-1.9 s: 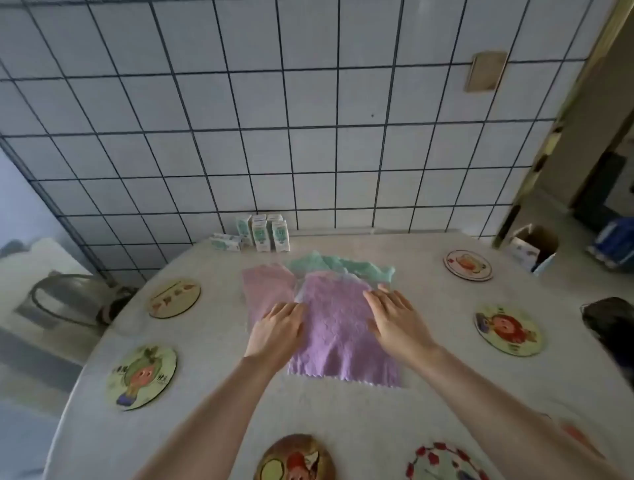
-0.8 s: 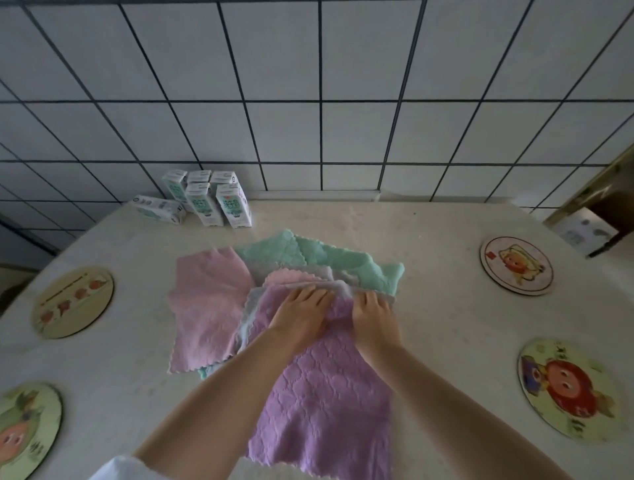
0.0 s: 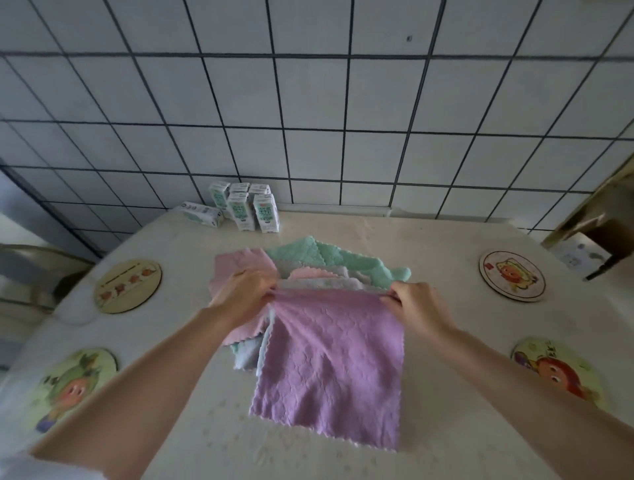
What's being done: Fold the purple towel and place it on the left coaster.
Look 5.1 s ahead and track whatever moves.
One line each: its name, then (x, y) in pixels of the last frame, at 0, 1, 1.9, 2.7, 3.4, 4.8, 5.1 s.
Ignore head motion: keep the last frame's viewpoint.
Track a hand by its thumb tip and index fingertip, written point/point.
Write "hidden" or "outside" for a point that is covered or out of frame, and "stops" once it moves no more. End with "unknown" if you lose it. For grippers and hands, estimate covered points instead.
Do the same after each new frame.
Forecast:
purple towel with gray back: (332, 364) (166, 433) (188, 466) (201, 446) (203, 445) (201, 429) (181, 454)
left hand: (275, 293)/(273, 295) outside (91, 456)/(96, 449) (121, 406)/(121, 405) (133, 413)/(126, 415) outside/(109, 461) outside
right hand: (383, 296)/(395, 302) outside/(238, 478) (258, 433)/(255, 419) (266, 404)/(267, 406) (264, 406)/(268, 405) outside outside

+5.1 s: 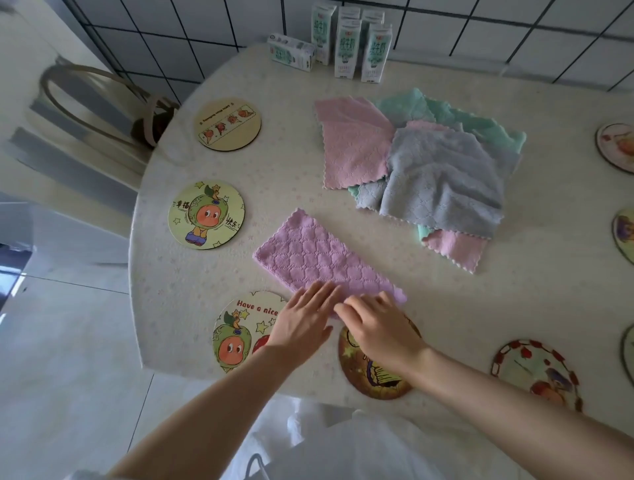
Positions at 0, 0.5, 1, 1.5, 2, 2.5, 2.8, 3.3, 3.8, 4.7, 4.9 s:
purple towel with gray back: (325, 265) (327, 307) (327, 302) (319, 271) (319, 271) (320, 272) (316, 272) (323, 252) (247, 142) (226, 133) (228, 129)
left hand: (329, 328)/(336, 288) (313, 350)/(326, 335) (305, 330)/(320, 314) (297, 266)/(295, 280) (293, 276)/(279, 261) (305, 292)/(290, 256) (294, 283)/(273, 260) (302, 249)/(300, 256) (221, 137)/(220, 140) (195, 126)/(177, 120) (194, 122)/(191, 106)
right hand: (350, 308)/(345, 312) (369, 323)/(346, 312) (370, 318)/(348, 311) (342, 266)/(363, 276) (339, 258)/(356, 271) (346, 261)/(360, 265) (342, 264)/(353, 270) (336, 233)/(345, 239) (259, 113)/(264, 119) (253, 118)/(256, 115) (281, 119)/(277, 116)

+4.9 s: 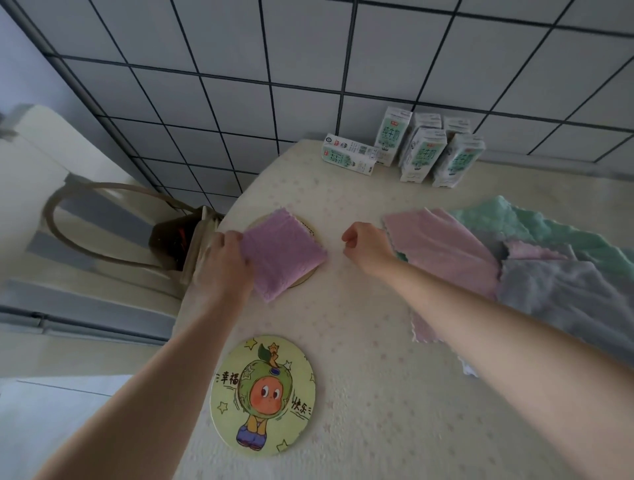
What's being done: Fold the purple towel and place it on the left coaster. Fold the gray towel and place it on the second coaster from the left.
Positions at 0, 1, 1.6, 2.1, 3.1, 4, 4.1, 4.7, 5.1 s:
gray towel with purple back: (567, 302) (559, 316) (565, 316) (570, 295) (517, 304) outside outside (419, 442) (419, 437)
left hand: (243, 257)/(239, 235) (516, 400)/(528, 358) (549, 339)/(549, 337) (594, 276)/(584, 275) (473, 388)/(488, 361) outside outside (348, 424)/(355, 426) (355, 404)/(349, 401)
right hand: (353, 247)/(345, 240) (550, 389)/(561, 377) (587, 373)/(580, 363) outside outside outside outside (534, 456)/(535, 459) (534, 442)/(533, 445)

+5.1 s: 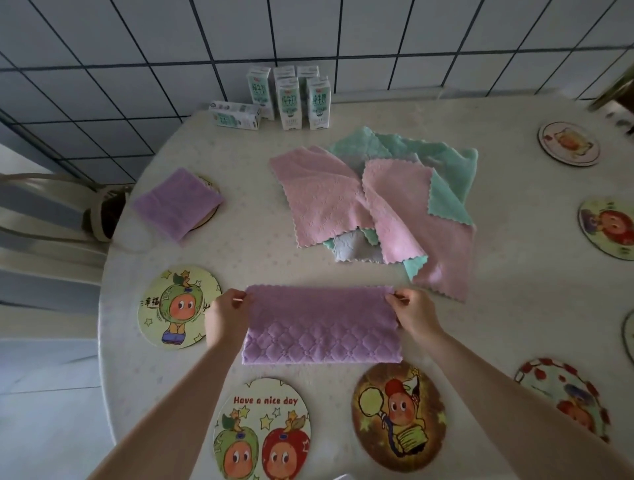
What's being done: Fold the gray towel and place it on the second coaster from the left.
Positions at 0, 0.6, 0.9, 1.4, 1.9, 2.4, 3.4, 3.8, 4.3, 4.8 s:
gray towel with purple back: (322, 324) (320, 322) (321, 325) (322, 325) (318, 330) (325, 375) (318, 343) stops
left hand: (249, 297)/(247, 298) (308, 364)/(314, 335) (316, 398)/(308, 352) (280, 401)/(259, 358) (306, 398)/(300, 350) (320, 426)/(333, 396) (284, 352)/(295, 366) (290, 357)/(274, 338) (312, 374)/(306, 335) (314, 373)/(291, 322)
right hand: (386, 296)/(390, 300) (374, 340)/(366, 309) (365, 381)/(346, 358) (398, 380)/(377, 358) (381, 389)/(365, 383) (363, 420)/(342, 404) (347, 332)/(366, 348) (350, 333)/(366, 348) (342, 315)/(346, 314) (346, 339)/(358, 317)

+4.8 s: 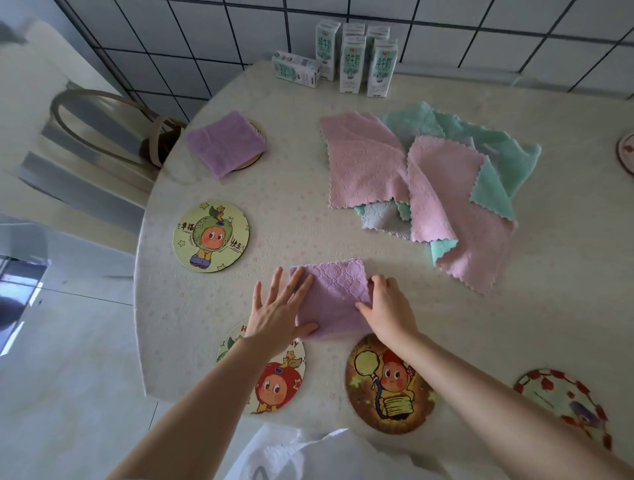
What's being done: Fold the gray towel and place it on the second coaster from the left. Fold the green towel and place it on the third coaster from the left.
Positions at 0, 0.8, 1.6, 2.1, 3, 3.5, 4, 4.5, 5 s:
gray towel with purple back: (332, 298) (333, 292) (200, 229) (197, 233) (218, 236) stops
green towel with pink back: (365, 159) (365, 159) (365, 159) (365, 159) (365, 159) (364, 153) (362, 140) (360, 105) (362, 146)
left hand: (319, 323)/(308, 272) (309, 285)/(305, 295) (186, 244)/(181, 247) (181, 248)/(163, 240) (324, 219)/(332, 206) (364, 207)/(370, 178) (348, 176)/(362, 155) (317, 93)/(332, 73) (307, 140)/(321, 124)
right hand: (356, 301)/(373, 284) (351, 287)/(362, 294) (233, 222)/(237, 220) (237, 223)/(249, 221) (399, 225)/(398, 206) (401, 202)/(397, 197) (399, 176)/(389, 156) (409, 118)/(397, 124) (428, 157)/(412, 137)

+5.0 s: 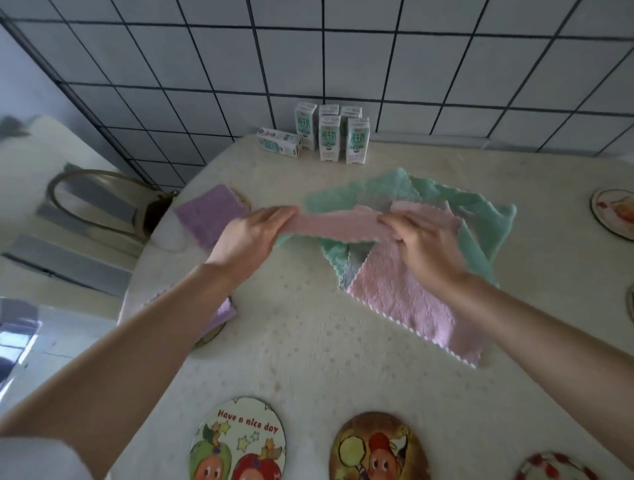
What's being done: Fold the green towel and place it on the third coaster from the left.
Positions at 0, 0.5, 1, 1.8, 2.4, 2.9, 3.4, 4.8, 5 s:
green towel with pink back: (335, 225) (318, 363) (311, 412) (318, 374) (319, 370) (318, 370) (317, 373) (318, 399) (323, 406)
left hand: (277, 227)/(292, 210) (251, 439)/(275, 410) (239, 475)/(248, 464) (259, 328)/(261, 332) (263, 327)/(255, 324) (286, 434)/(309, 400) (253, 435)/(262, 393) (310, 472)/(323, 439) (305, 468)/(317, 446)
right hand: (397, 237)/(380, 219) (408, 459)/(376, 429) outside (386, 362)/(388, 373) (384, 351)/(394, 355) (349, 438)/(334, 414) (394, 441)/(359, 412) outside/(314, 462) (385, 451)/(345, 420)

